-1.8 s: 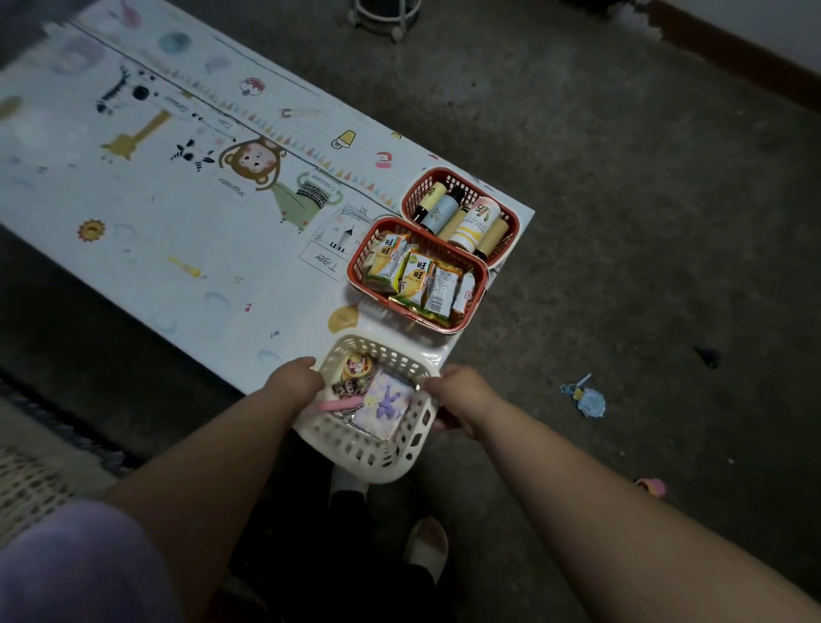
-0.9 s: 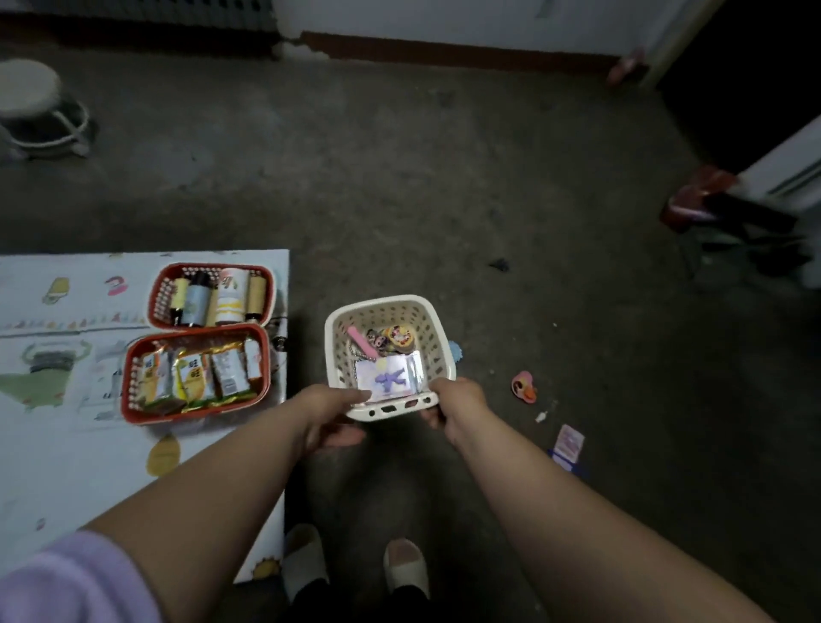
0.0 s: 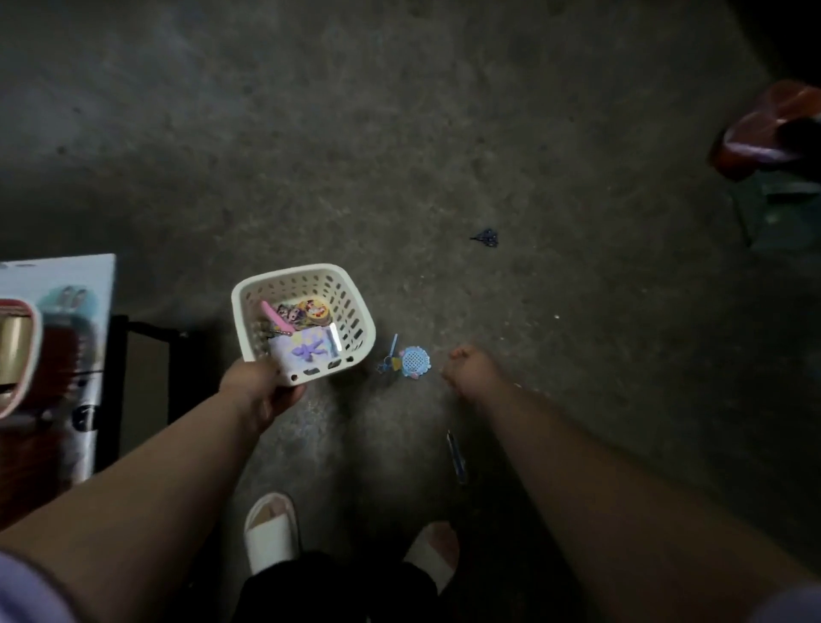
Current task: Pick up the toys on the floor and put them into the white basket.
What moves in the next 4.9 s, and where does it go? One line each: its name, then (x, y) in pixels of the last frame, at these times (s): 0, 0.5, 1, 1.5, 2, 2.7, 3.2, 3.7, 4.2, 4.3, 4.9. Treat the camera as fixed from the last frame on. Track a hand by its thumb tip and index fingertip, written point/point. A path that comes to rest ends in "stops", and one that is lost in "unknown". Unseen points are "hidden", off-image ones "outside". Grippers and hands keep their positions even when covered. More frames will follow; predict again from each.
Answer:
white plastic basket: (303, 324) (351, 313) (367, 309) (384, 315) (397, 324) (426, 338) (463, 362) (456, 358) (457, 362) (456, 366) (451, 358)
light blue mesh toy with bear: (412, 362) (410, 363) (410, 360) (459, 297) (429, 303) (433, 351) (467, 375) (459, 370) (452, 380) (453, 381) (452, 367)
pink and orange toy: (511, 402) (511, 402) (511, 402) (511, 402) (511, 402) (511, 402) (507, 400) (500, 337) (454, 354) (456, 352) (457, 346)
left hand: (286, 368)/(285, 350) (335, 340)/(335, 328) (349, 328)/(348, 318) (367, 321)/(370, 321) (376, 327)/(380, 328) (403, 344)/(408, 342) (435, 364)/(444, 353) (431, 359)/(439, 349) (432, 359)/(441, 352) (434, 358)/(441, 357) (427, 359)/(434, 348)
right hand: (432, 375)/(440, 362) (401, 374)/(414, 353) (412, 358)/(418, 352) (456, 299)/(460, 294) (427, 302)/(429, 297) (499, 374)/(496, 365) (499, 412)/(517, 389) (489, 350)/(502, 333) (458, 373)/(461, 344) (464, 365)/(467, 336) (464, 356)/(463, 332)

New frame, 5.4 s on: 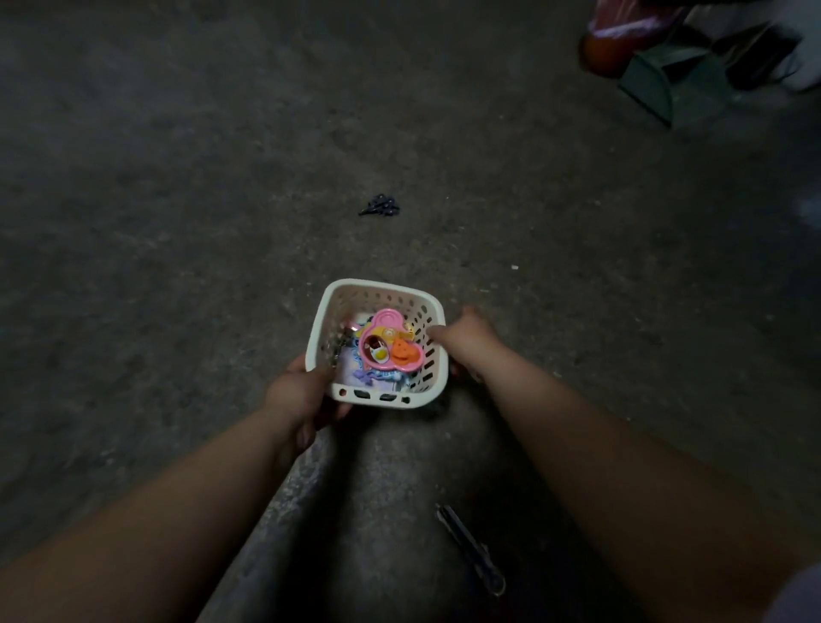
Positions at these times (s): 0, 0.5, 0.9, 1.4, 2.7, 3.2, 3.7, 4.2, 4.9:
white plastic basket: (378, 343) (479, 237) (504, 184) (483, 197) (709, 318) (693, 366) (644, 392) (638, 396) (580, 393)
light blue mesh toy with bear: (390, 378) (513, 286) hidden hidden (691, 359) (685, 407) (638, 430) hidden hidden
pink and orange toy: (391, 343) (517, 232) (535, 185) (496, 197) (736, 335) (729, 386) (684, 412) (671, 411) (606, 406)
small dark scissors: (381, 206) (381, 206) (381, 206) (389, 206) (655, 323) (626, 357) (579, 383) (572, 390) (531, 389)
small pink spiral notebook: (656, 469) (656, 469) (656, 469) (656, 469) (656, 469) (656, 469) (650, 474) (762, 442) (565, 428)
left hand: (335, 364)/(337, 349) (385, 171)/(383, 210) (390, 136)/(374, 147) (394, 205)/(388, 180) (654, 288)/(634, 283) (648, 359)/(639, 350) (597, 393)/(592, 382) (592, 400)/(584, 389) (530, 400)/(539, 388)
right hand: (429, 330)/(451, 318) (545, 223)/(534, 235) (560, 185)/(552, 194) (522, 202)/(529, 202) (776, 356)/(772, 361) (696, 472)/(702, 483) (625, 516)/(685, 496) (773, 460)/(765, 452) (649, 515)/(634, 491)

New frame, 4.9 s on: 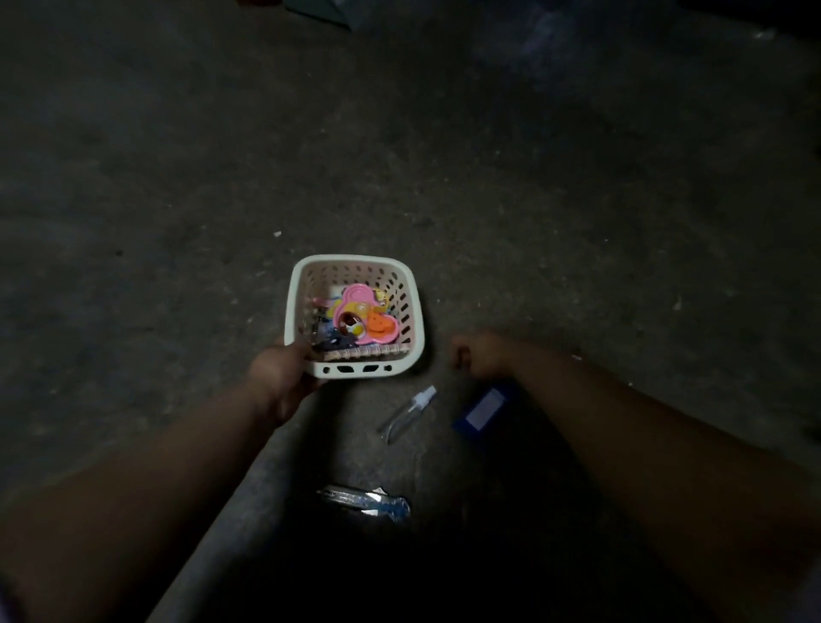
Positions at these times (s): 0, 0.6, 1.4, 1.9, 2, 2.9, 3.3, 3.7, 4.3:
white plastic basket: (354, 316) (347, 309) (284, 335) (279, 332) (277, 329) (268, 324) (278, 321) (283, 321) (306, 316)
pink and orange toy: (366, 316) (360, 309) (294, 339) (292, 330) (293, 330) (285, 322) (285, 321) (298, 320) (322, 316)
small dark scissors: (333, 337) (331, 332) (254, 355) (270, 357) (269, 355) (266, 350) (273, 346) (275, 350) (302, 344)
small pink spiral notebook: (366, 352) (363, 342) (307, 373) (282, 376) (287, 373) (293, 359) (303, 359) (308, 355) (329, 345)
dark blue flat toy with white panel: (485, 410) (417, 372) (260, 337) (246, 329) (245, 329) (235, 330) (245, 325) (246, 312) (272, 310)
blue and silver utility knife: (366, 501) (366, 501) (366, 501) (366, 501) (366, 501) (386, 318) (292, 295) (258, 329) (283, 326)
small clear spray bottle: (407, 414) (407, 414) (407, 414) (407, 414) (407, 414) (407, 414) (407, 414) (407, 414) (414, 432)
left hand: (316, 352)/(319, 336) (311, 354)/(313, 336) (246, 380)/(253, 353) (232, 373)/(236, 352) (231, 372)/(236, 351) (233, 366)/(228, 346) (241, 366)/(245, 341) (243, 370)/(244, 343) (276, 362)/(273, 334)
right hand: (463, 370)/(448, 360) (417, 388)/(418, 365) (258, 293)/(269, 280) (328, 388)/(306, 409) (324, 423)/(306, 438) (380, 314)/(381, 300) (288, 296)/(278, 283) (362, 293)/(341, 282) (414, 432)/(417, 408)

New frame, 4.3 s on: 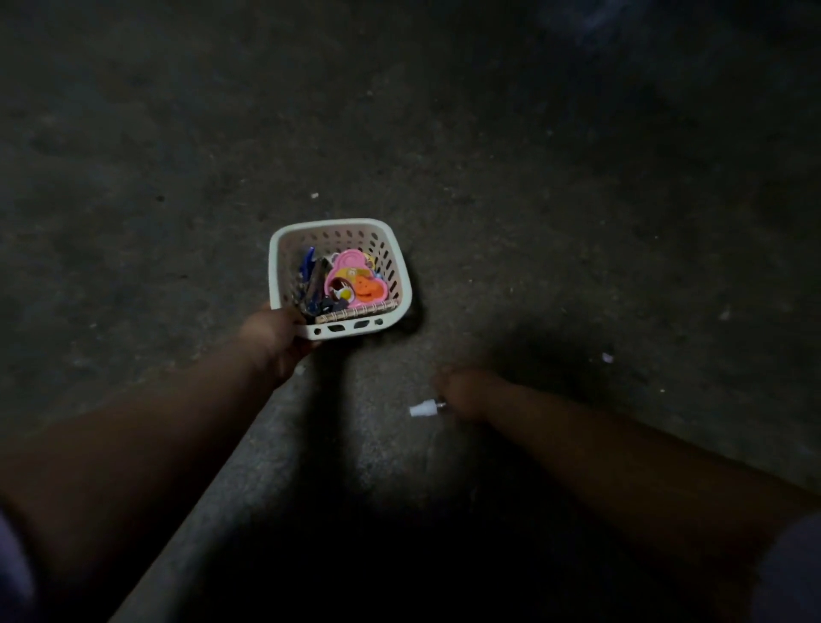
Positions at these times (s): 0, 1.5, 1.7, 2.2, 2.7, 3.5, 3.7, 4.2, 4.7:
white plastic basket: (339, 277) (810, 152) outside hidden hidden hidden hidden hidden hidden
pink and orange toy: (355, 280) outside outside hidden hidden hidden hidden hidden hidden
small pink spiral notebook: (357, 311) (781, 185) outside hidden hidden hidden hidden hidden hidden
dark blue flat toy with white panel: (307, 267) (796, 127) outside hidden hidden hidden hidden hidden hidden
blue and silver utility knife: (316, 285) (764, 153) outside hidden hidden hidden hidden hidden hidden
small clear spray bottle: (436, 407) outside outside hidden hidden hidden hidden hidden hidden
left hand: (305, 320)/(305, 292) (743, 138)/(754, 126) outside unknown
right hand: (433, 409)/(437, 385) outside outside unknown

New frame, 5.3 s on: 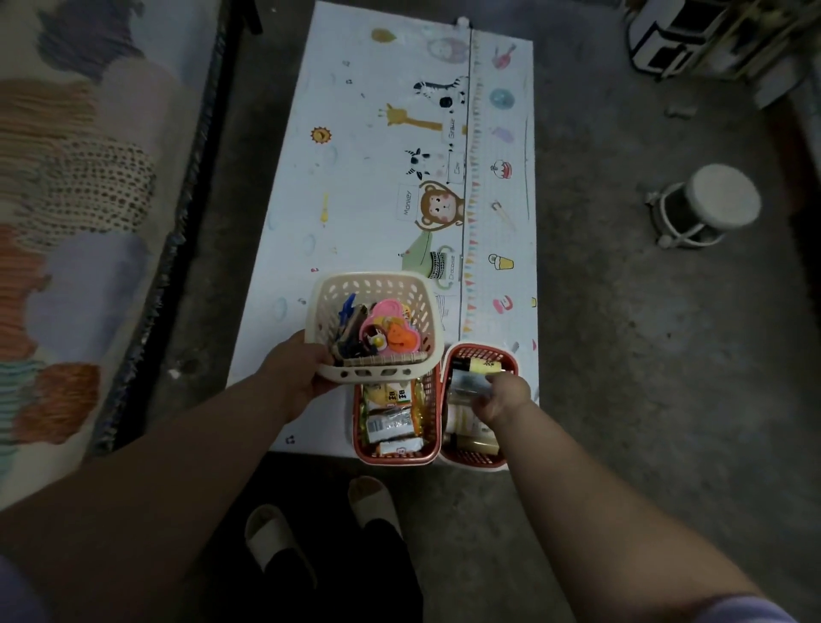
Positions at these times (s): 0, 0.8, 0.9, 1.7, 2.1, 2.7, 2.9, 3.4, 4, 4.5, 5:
white plastic basket: (376, 326) (78, 266) (17, 264) outside outside outside outside outside outside outside outside
pink and orange toy: (389, 329) (99, 264) (40, 260) outside outside outside outside outside outside outside outside
small pink spiral notebook: (384, 358) (109, 303) (52, 299) outside outside outside outside outside outside outside outside
dark blue flat toy with white panel: (346, 311) (25, 260) outside outside outside outside outside outside outside hidden hidden
blue and silver utility knife: (351, 328) (44, 280) outside outside outside outside outside outside outside hidden hidden
left hand: (329, 365)/(336, 334) (31, 329)/(42, 292) outside outside outside outside outside outside outside outside outside
right hand: (486, 379)/(485, 379) (142, 262)/(140, 242) (87, 258)/(76, 237) outside outside outside outside outside outside outside outside

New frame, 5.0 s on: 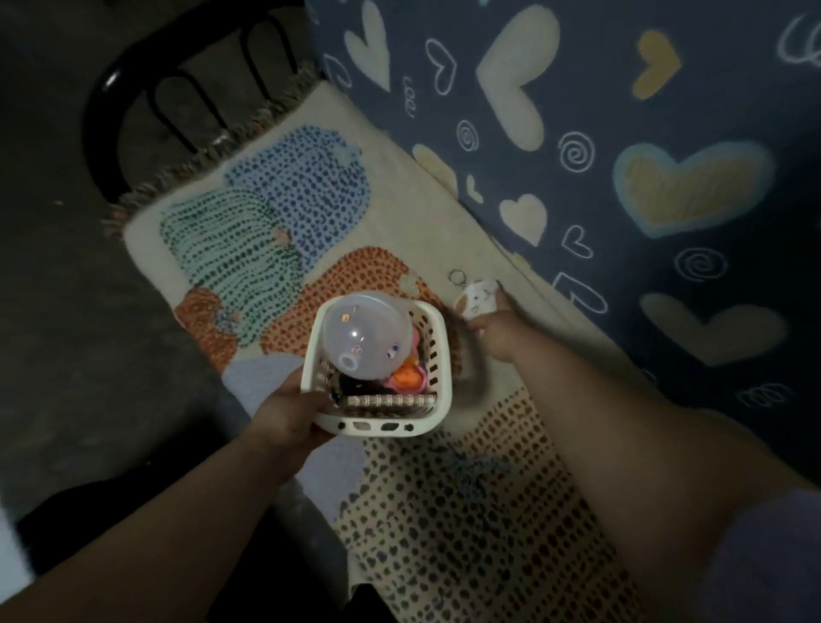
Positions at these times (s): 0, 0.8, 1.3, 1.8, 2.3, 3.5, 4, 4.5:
white plastic basket: (378, 366) (442, 344) (777, 485) outside outside (726, 595) outside outside
pink and orange toy: (408, 374) hidden hidden outside outside hidden hidden hidden
small pink spiral notebook: (389, 402) hidden hidden hidden hidden outside outside outside
translucent balloon ball: (367, 334) (437, 301) (794, 428) outside outside (715, 511) outside outside
white and brown plush keychain: (478, 299) (447, 362) (729, 500) outside outside outside outside outside
left hand: (333, 407)/(344, 365) (382, 379)/(399, 336) (682, 493)/(741, 467) outside outside outside unknown
right hand: (465, 322)/(470, 311) (506, 366)/(489, 368) (809, 545)/(810, 546) outside outside outside (250, 538)/(272, 582) outside

